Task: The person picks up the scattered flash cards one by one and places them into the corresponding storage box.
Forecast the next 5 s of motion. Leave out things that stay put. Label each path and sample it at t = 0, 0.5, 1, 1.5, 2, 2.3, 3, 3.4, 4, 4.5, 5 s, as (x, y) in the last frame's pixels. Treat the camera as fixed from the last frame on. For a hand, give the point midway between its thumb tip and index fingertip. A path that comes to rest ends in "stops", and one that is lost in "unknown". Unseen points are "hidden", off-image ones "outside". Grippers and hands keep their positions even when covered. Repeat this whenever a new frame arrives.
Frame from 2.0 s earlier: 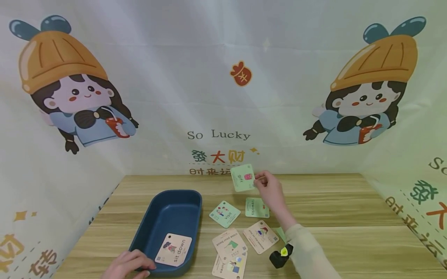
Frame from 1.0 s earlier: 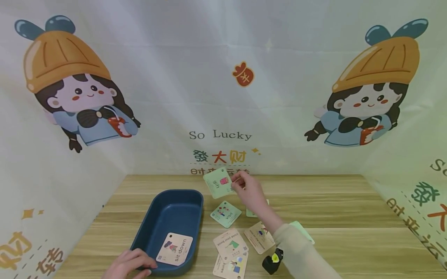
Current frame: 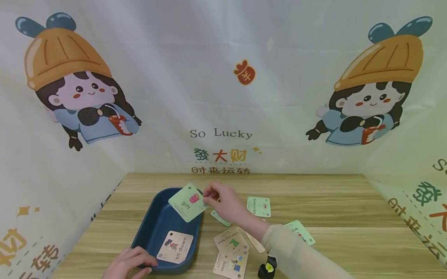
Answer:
green "gift" flash card: (188, 202) (176, 216) (172, 227) (172, 236) (173, 243) (165, 248) stops
right hand: (200, 194) (190, 204) (185, 213) (182, 219) (181, 224) (181, 224) (186, 214) (190, 210) (195, 203) (202, 201) (211, 198)

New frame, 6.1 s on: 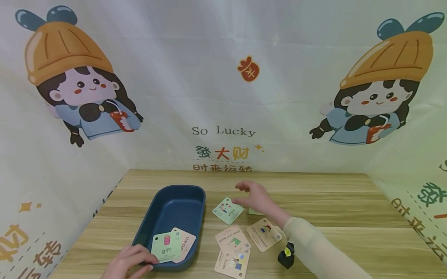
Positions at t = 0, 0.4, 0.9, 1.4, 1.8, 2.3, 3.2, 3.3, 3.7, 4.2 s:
right hand: (228, 190) (233, 190) (241, 190) (245, 192) (249, 194) (252, 196) (255, 199) stops

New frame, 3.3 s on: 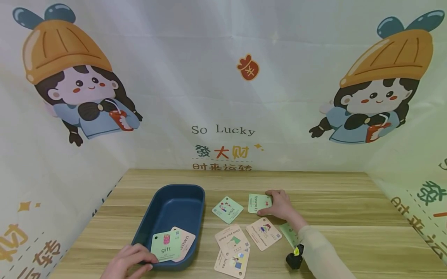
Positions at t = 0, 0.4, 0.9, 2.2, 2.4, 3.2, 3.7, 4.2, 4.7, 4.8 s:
right hand: (255, 198) (255, 198) (255, 199) (256, 200) (256, 200) (257, 197) (258, 195) (261, 194) stops

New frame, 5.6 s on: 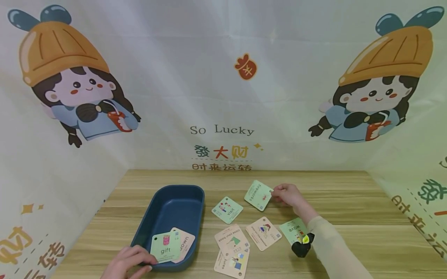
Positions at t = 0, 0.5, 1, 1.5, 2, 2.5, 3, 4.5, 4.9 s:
green "fireworks" flash card: (259, 195) (257, 191) (255, 188) (251, 185) (245, 182) (238, 181) (228, 183) (194, 192) (188, 200)
right hand: (264, 189) (263, 187) (260, 183) (257, 180) (253, 178) (245, 176) (236, 178) (208, 184) (202, 188)

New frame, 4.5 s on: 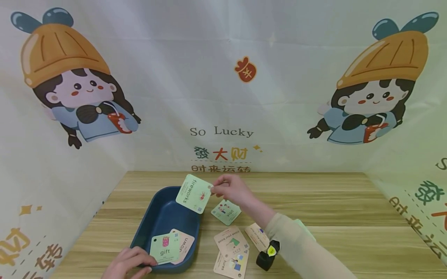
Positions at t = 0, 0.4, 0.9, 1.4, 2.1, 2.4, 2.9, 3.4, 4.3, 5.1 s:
green "fireworks" flash card: (194, 194) (188, 201) (177, 214) (175, 221) (172, 231) (171, 232) (170, 235) (179, 244) stops
right hand: (208, 185) (202, 190) (192, 199) (189, 204) (184, 211) (184, 212) (183, 214) (179, 203) (187, 199) (195, 194)

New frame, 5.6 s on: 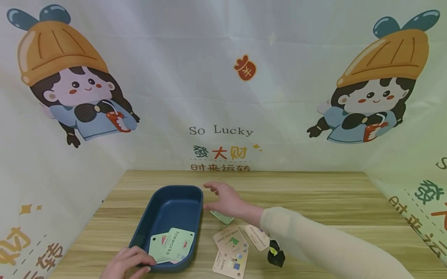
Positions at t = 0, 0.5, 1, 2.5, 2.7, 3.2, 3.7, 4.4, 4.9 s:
right hand: (200, 191) (206, 191) (211, 193) (219, 193) (218, 195) (218, 197) (219, 202) unknown

